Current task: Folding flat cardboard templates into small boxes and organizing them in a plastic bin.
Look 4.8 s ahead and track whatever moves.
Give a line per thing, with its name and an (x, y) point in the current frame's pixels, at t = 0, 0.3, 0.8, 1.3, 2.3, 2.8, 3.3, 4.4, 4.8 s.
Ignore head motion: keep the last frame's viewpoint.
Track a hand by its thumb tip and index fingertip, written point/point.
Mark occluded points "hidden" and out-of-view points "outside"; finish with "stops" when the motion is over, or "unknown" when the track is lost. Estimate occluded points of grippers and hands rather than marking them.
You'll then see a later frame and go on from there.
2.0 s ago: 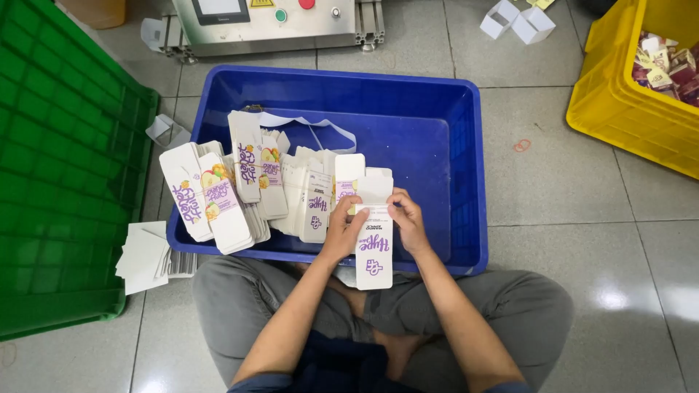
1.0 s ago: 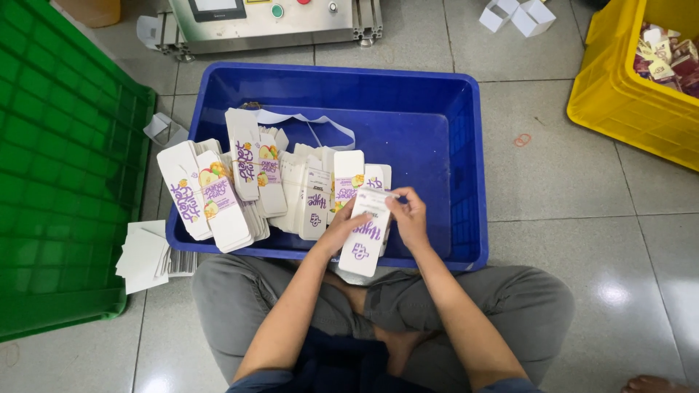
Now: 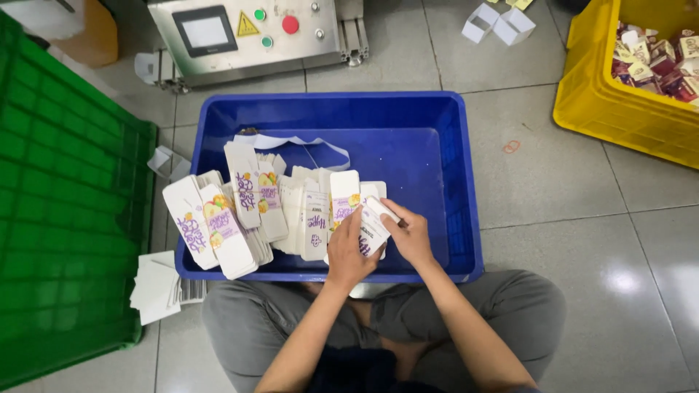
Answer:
white and purple Hype carton: (371, 229) (375, 228) (374, 231) (376, 234) (378, 234) (378, 236) (393, 259) (374, 248) (373, 238)
left hand: (386, 243)/(362, 206) (388, 241)/(366, 206) (386, 242)/(367, 209) (383, 243)/(372, 209) (395, 247)/(363, 206) (396, 253)/(362, 209) (394, 252)/(379, 225) (404, 257)/(380, 214) (401, 247)/(374, 207)
right hand: (382, 219)/(383, 201) (387, 218)/(383, 199) (390, 219)/(383, 200) (395, 218)/(388, 203) (409, 224)/(400, 207) (400, 229)/(395, 218) (389, 235)/(387, 220) (391, 236)/(384, 206) (390, 235)/(384, 208)

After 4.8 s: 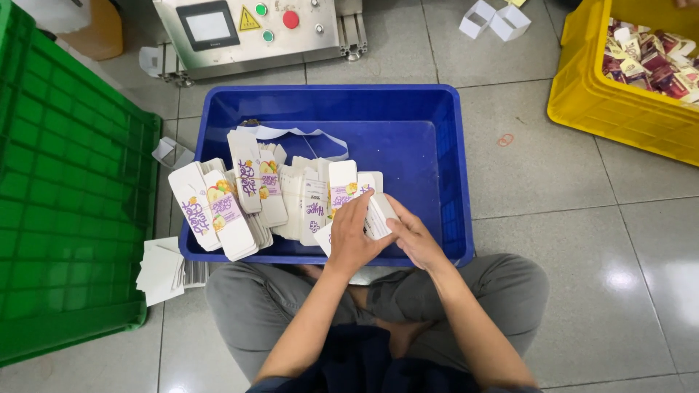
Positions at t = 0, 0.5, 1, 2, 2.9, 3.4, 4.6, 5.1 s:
white and purple Hype carton: (371, 221) (373, 226) (375, 229) (369, 244) (410, 144) stops
white and purple Hype carton: (353, 189) (353, 189) (353, 189) (353, 189) (353, 189) (346, 209) (344, 204) (349, 212)
left hand: (398, 228)/(373, 189) (400, 235)/(376, 194) (402, 240)/(382, 196) (398, 260)/(383, 207) (338, 217)/(325, 201) (345, 212)/(332, 204) (348, 213)/(329, 202) (348, 214)/(360, 204)
right hand: (388, 218)/(384, 193) (386, 224)/(381, 205) (387, 216)/(379, 204) (383, 247)/(383, 219) (365, 223)/(379, 201) (367, 223)/(376, 203) (372, 215)/(376, 204) (373, 219)/(372, 204)

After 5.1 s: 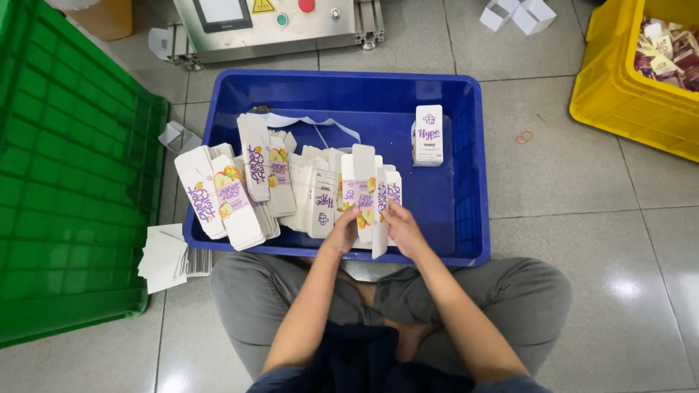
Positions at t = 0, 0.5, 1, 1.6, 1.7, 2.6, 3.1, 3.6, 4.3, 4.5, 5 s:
white and purple Hype carton: (369, 201) (372, 209) (396, 234) (396, 207) (402, 206) (399, 229) (392, 239) (396, 237) (397, 251) (397, 261) (396, 262)
left hand: (357, 206)/(370, 196) (333, 216)/(362, 203) (364, 267)/(407, 231) (388, 223)/(383, 223) (385, 223)/(390, 208) (382, 233)/(376, 199) (386, 234)/(360, 200) (408, 242)/(359, 194) (396, 240)/(387, 206) (394, 241)/(387, 230) (396, 244)/(385, 223)
right hand: (383, 212)/(382, 197) (378, 218)/(386, 210) (420, 194)/(409, 198) (396, 234)/(416, 186) (375, 250)/(416, 190) (404, 225)/(421, 190) (399, 244)/(394, 215) (411, 229)/(400, 223) (413, 236)/(407, 213) (415, 233)/(407, 235) (412, 236)/(419, 203)

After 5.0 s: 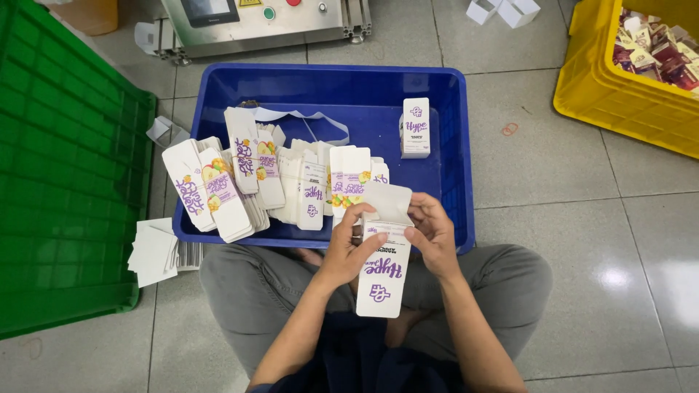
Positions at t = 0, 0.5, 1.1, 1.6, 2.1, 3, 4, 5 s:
left hand: (386, 236)/(376, 215) (390, 239)/(381, 223) (385, 235)/(363, 191) (399, 258)/(368, 192) (397, 252)/(357, 185) (389, 257)/(365, 188) (394, 252)/(362, 187) (397, 240)/(363, 179)
right hand: (402, 229)/(410, 196) (405, 231)/(404, 231) (399, 228)/(393, 211) (394, 221)/(390, 204) (389, 224)/(382, 211) (395, 223)/(382, 208) (386, 223)/(376, 208) (387, 226)/(391, 205)

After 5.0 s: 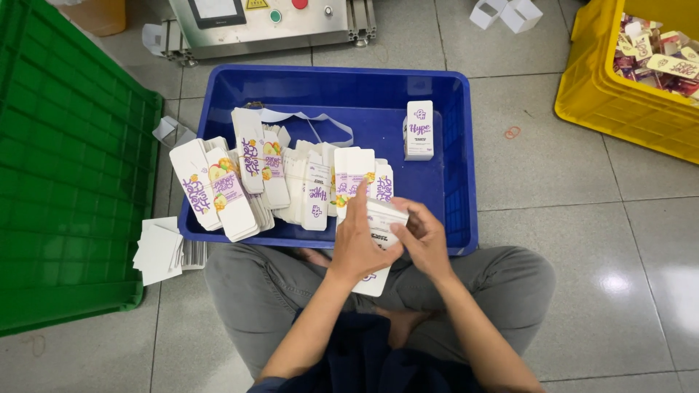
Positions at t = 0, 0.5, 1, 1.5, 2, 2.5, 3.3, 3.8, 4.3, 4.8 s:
white and purple Hype carton: (379, 240) (395, 248) (385, 230) (393, 236) (391, 242) (376, 238) (420, 120) stops
white and purple Hype carton: (362, 181) (362, 181) (362, 181) (362, 181) (362, 181) (362, 181) (362, 181) (350, 181) (362, 184) (354, 201)
left hand: (400, 241)/(366, 180) (393, 221)/(386, 198) (400, 245)/(374, 190) (398, 255)/(384, 194) (398, 265)/(385, 202) (383, 257)/(364, 195) (329, 224)/(315, 202) (346, 200)/(332, 186) (352, 191)/(339, 179) (391, 220)/(365, 186)
right hand: (389, 227)/(394, 206) (403, 212)/(400, 201) (395, 216)/(396, 202) (393, 224)/(394, 205) (389, 230)/(386, 213) (396, 233)/(392, 221) (411, 150)/(423, 154) (354, 203)/(378, 181) (392, 185)/(395, 174) (367, 210)/(366, 187)

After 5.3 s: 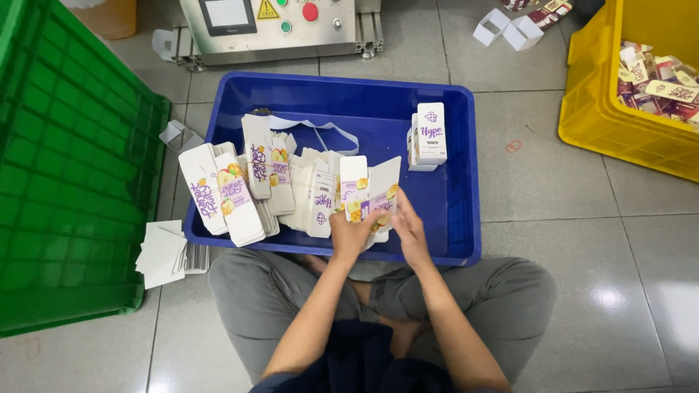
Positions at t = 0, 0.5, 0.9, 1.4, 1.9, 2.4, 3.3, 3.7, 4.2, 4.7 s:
white and purple Hype carton: (371, 202) (376, 204) (392, 212) (389, 220) (390, 236) (386, 241) (372, 232) (373, 225) stops
left hand: (389, 213)/(371, 210) (385, 211)/(362, 189) (376, 214)/(374, 193) (378, 224)/(362, 184) (383, 242)/(379, 197) (376, 214)/(376, 223) (372, 215)/(357, 189) (382, 219)/(370, 200) (386, 218)/(366, 189) (398, 242)/(371, 193)
right hand: (393, 216)/(397, 188) (370, 239)/(385, 193) (398, 213)/(422, 178) (403, 220)/(420, 179) (405, 226)/(400, 214) (396, 220)/(397, 228) (388, 222)/(399, 219) (386, 217)/(396, 212) (389, 214)/(421, 176) (394, 206)/(419, 167)

